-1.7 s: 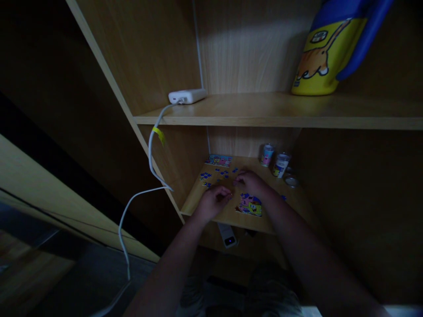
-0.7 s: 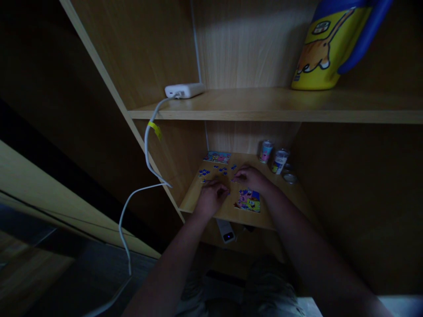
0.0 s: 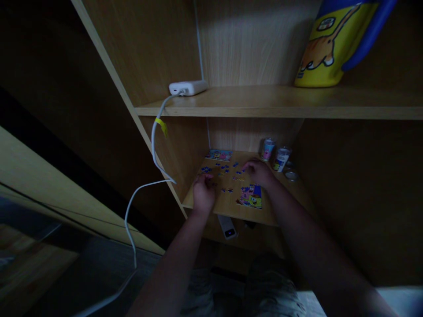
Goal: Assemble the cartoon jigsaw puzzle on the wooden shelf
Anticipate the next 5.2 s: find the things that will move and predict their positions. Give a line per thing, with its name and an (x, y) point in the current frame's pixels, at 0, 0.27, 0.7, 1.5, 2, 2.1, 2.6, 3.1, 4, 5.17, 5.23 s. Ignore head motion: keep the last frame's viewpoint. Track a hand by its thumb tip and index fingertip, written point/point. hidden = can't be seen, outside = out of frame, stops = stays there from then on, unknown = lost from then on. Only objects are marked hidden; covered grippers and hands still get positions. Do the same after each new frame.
small pink jigsaw piece: (243, 170) (251, 163) (243, 169) hidden hidden hidden hidden hidden hidden hidden hidden
left hand: (207, 186)/(212, 178) (213, 186)/(219, 182) (230, 185)/(225, 174) (226, 177)/(213, 173) (224, 172)/(210, 168) (224, 172)/(211, 168) (226, 173)/(216, 166) (218, 176)/(217, 167) (210, 188)/(217, 175) (207, 275)/(214, 265) unknown
right hand: (248, 168)/(242, 170) (256, 164)/(250, 164) (247, 170)/(241, 172) (240, 169)/(238, 163) (241, 169)/(238, 169) (241, 169)/(238, 170) (241, 170)/(237, 172) (272, 159)/(265, 158) (288, 186)/(281, 185) (276, 204)/(277, 203) (276, 210)/(278, 206)

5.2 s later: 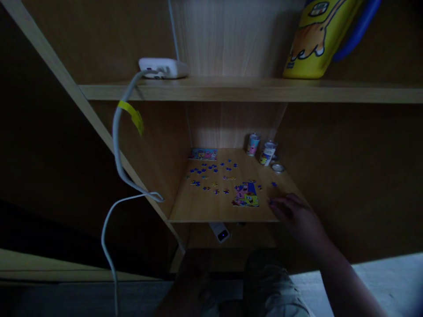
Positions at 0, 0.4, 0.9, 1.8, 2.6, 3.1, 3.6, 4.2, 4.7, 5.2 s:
small purple jigsaw piece: (226, 191) (226, 191) (226, 191) (226, 191) (226, 193) (228, 195) stops
right hand: (272, 206)/(272, 202) (285, 211)/(280, 206) (279, 222)/(275, 219) (255, 184)/(251, 186) (253, 186)/(250, 185) (249, 189)/(248, 190) (244, 195)/(245, 192) (246, 192)/(246, 192) stops

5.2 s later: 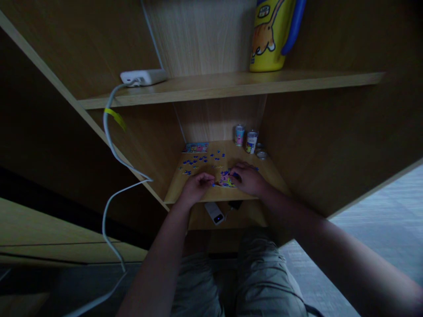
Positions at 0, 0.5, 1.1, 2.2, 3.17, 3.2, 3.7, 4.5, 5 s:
small purple jigsaw piece: (213, 181) (207, 174) (203, 173) (205, 176) (211, 180) (212, 180) (213, 176) (216, 184) (216, 184)
left hand: (214, 182)/(214, 180) (209, 175)/(207, 171) (205, 172)/(201, 174) (207, 176)/(201, 178) (214, 181)/(212, 182) (214, 181)/(211, 182) (206, 179)/(209, 179) (212, 185)/(215, 182) (213, 187)/(214, 184)
right hand: (231, 176)/(231, 177) (232, 176)/(231, 177) (233, 176)/(232, 178) (233, 176)/(231, 178) (216, 179)/(214, 179) (214, 179)/(213, 180) (216, 181)/(213, 182) (226, 183)/(225, 182) (225, 184)/(225, 182)

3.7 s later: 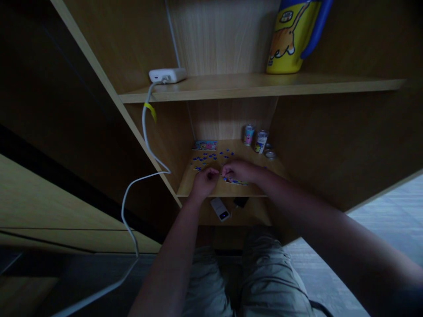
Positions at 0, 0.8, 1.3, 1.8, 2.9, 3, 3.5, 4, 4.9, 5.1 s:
small purple jigsaw piece: (223, 173) (226, 180) (226, 180) (227, 180) (226, 181) (226, 181) (226, 181) (226, 181) (226, 181) hidden
left hand: (216, 175)/(219, 175) (222, 181)/(225, 178) (223, 183)/(224, 180) (224, 183)/(226, 180) (224, 174)/(222, 174) stops
right hand: (226, 177)/(223, 178) (235, 180)/(234, 178) (235, 180)/(234, 179) (235, 180)/(234, 179) (238, 177)/(236, 178) stops

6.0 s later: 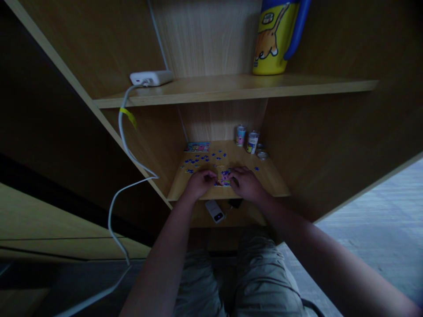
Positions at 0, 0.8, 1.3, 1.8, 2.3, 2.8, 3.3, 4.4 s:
left hand: (216, 179)/(217, 178) (216, 180)/(217, 180) (216, 180)/(216, 182) (215, 177)/(215, 179) (216, 177)/(215, 179) (217, 179)/(215, 180) (189, 168)/(193, 165) (202, 173)/(202, 176)

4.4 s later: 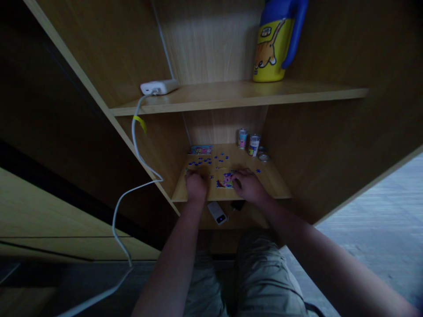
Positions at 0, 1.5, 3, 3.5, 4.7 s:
small multicolored jigsaw piece: (211, 177) (209, 176) (220, 181) (221, 183) (212, 176)
left hand: (205, 175)/(206, 178) (205, 171)/(204, 171) (219, 183)/(222, 184) (220, 184)/(222, 185) (213, 176)/(212, 176)
right hand: (234, 181)/(232, 182) (234, 181)/(232, 182) (225, 176)/(224, 177) (226, 180)/(223, 180) (239, 167)/(236, 166)

